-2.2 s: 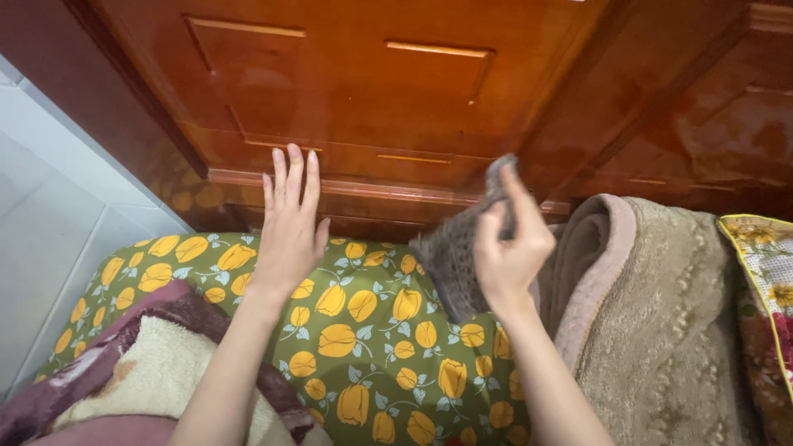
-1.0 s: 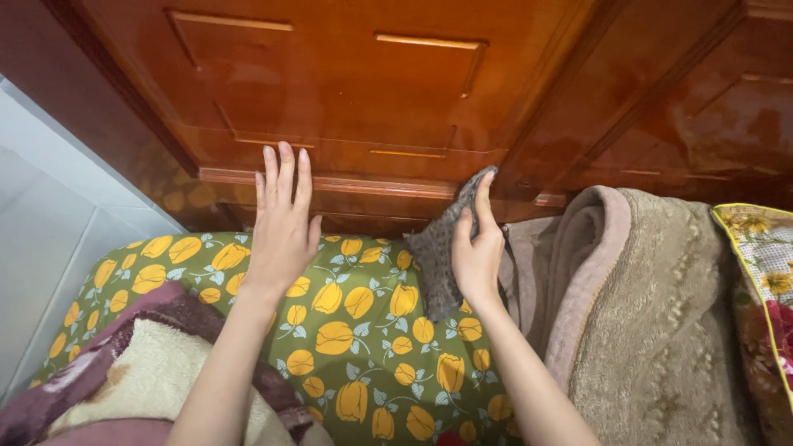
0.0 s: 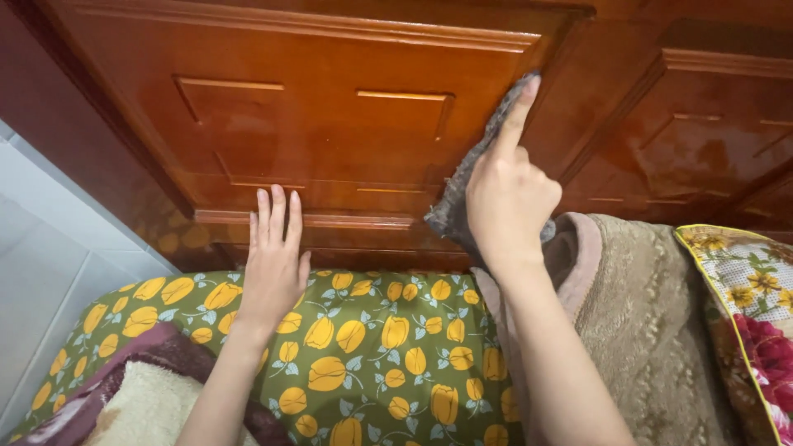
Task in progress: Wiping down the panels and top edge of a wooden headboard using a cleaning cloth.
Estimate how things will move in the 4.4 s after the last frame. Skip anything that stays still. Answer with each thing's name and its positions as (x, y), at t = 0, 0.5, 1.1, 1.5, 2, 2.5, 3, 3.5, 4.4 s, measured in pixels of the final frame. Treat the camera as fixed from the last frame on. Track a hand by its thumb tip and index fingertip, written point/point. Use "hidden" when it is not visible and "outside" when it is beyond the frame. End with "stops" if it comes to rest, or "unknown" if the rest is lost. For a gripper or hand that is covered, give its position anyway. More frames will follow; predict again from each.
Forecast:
gray knitted cleaning cloth: (468, 183) (456, 224) (444, 258) (438, 270) (439, 248) (399, 242) (413, 234) (403, 251) (416, 211)
right hand: (506, 154)/(534, 90) (487, 203)/(499, 153) (468, 236)/(475, 200) (459, 250)/(467, 212) (439, 256)/(461, 219) (397, 255)/(414, 217) (448, 212)/(464, 173) (423, 234)/(427, 182) (444, 166)/(453, 108)

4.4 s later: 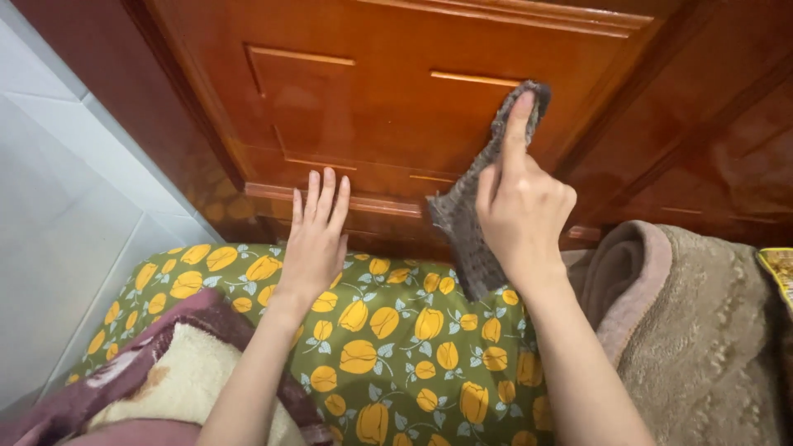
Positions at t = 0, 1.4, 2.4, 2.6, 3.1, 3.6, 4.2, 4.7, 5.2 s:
gray knitted cleaning cloth: (471, 208) (460, 186) (455, 195) (438, 202) (440, 189) (491, 199) (446, 236) (467, 190) (455, 217)
right hand: (506, 163)/(527, 101) (493, 141)/(466, 90) (484, 146)/(462, 92) (465, 142)/(440, 88) (469, 139)/(432, 88) (531, 152)/(502, 93) (465, 201)/(507, 122) (485, 178)/(531, 97) (470, 201)/(511, 130)

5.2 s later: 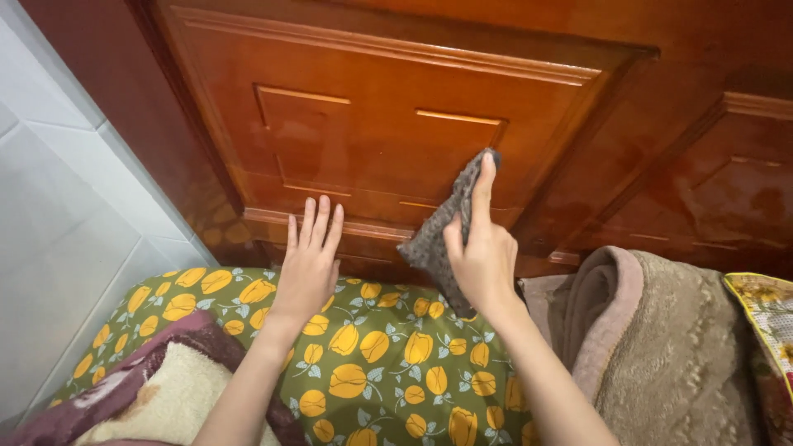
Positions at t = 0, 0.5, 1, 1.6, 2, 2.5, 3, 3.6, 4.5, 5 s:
gray knitted cleaning cloth: (441, 235) (435, 246) (433, 245) (441, 209) (398, 211) (472, 214) (448, 255) (401, 257) (430, 269) (447, 273)
right hand: (455, 222)/(490, 157) (454, 225)/(488, 164) (452, 224)/(486, 166) (460, 188)/(497, 124) (419, 180)/(420, 111) (495, 184)/(477, 130) (476, 223)/(489, 155) (421, 238)/(398, 211) (446, 249)/(424, 211) (465, 256)/(461, 216)

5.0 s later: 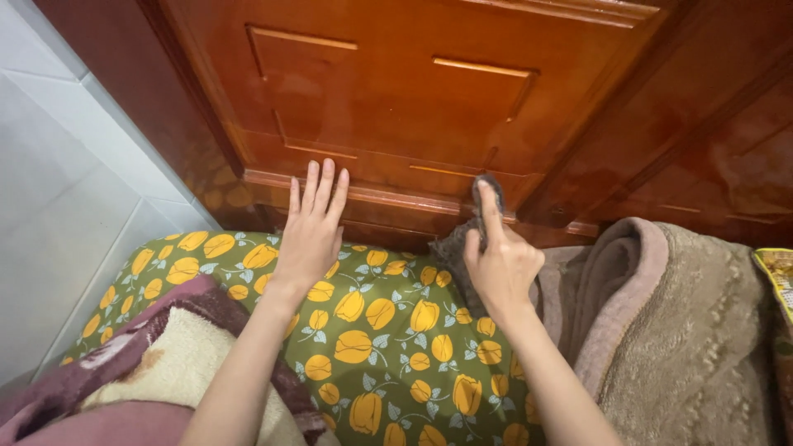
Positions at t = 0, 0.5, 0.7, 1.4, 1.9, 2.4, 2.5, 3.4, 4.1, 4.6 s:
gray knitted cleaning cloth: (458, 245) (457, 235) (455, 242) (450, 242) (438, 215) (353, 235) (342, 227) (352, 173) (308, 168) (316, 175)
left hand: (335, 228)/(348, 174) (336, 227)/(347, 174) (336, 227)/(348, 174) (340, 229)/(347, 172) (410, 249)/(412, 210) (361, 196)/(352, 193) (346, 194)/(332, 186) (343, 58)/(348, 46) (300, 64)/(280, 31) (330, 59)/(333, 42)
right hand: (478, 228)/(476, 185) (479, 223)/(482, 168) (489, 217)/(485, 166) (474, 221)/(482, 167) (437, 243)/(441, 184) (385, 273)/(402, 211) (381, 280)/(394, 223) (399, 297)/(395, 267) stops

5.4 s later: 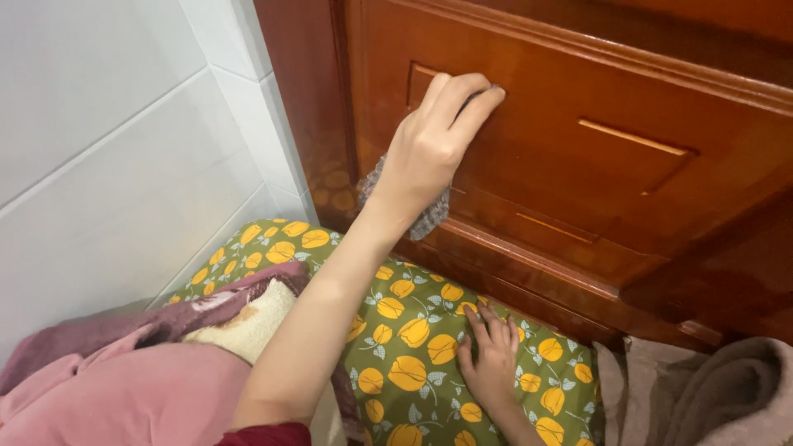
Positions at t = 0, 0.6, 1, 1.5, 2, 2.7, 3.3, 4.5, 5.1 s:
gray knitted cleaning cloth: (428, 208) (464, 183) (465, 176) (412, 157) (410, 171) (408, 188) (402, 234) (397, 184) (398, 215)
left hand: (468, 106)/(493, 90) (494, 105)/(465, 75) (503, 111)/(485, 86) (427, 78)/(404, 64) (406, 84)/(378, 83) (400, 115)/(383, 124) (394, 176)/(394, 163) (418, 154)/(408, 139) (400, 142)/(400, 134)

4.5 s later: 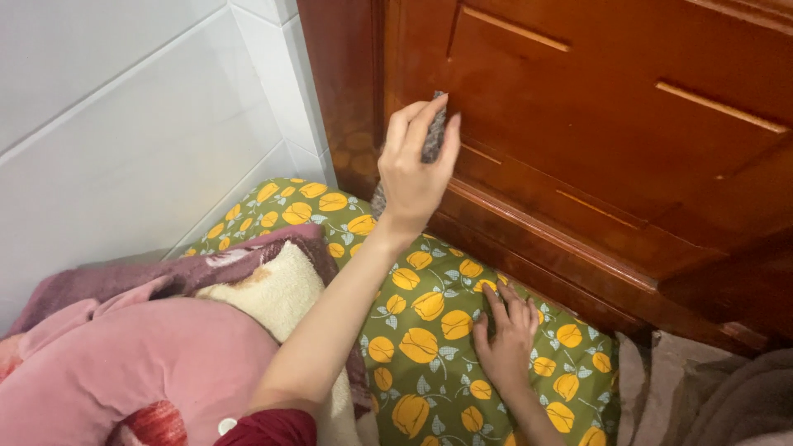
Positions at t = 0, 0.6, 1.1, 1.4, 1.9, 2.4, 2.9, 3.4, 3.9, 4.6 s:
gray knitted cleaning cloth: (428, 149) (426, 184) (432, 182) (424, 204) (430, 191) (416, 219) (420, 222) (432, 229) (446, 235) (387, 217)
left hand: (453, 117)/(444, 99) (435, 102)/(435, 92) (435, 104)/(438, 97) (433, 130)/(434, 121) (437, 108)/(439, 99) (429, 139)/(433, 127) (427, 143)/(431, 127) (454, 159)/(457, 140) (471, 165)/(481, 151) (461, 160)/(470, 146)

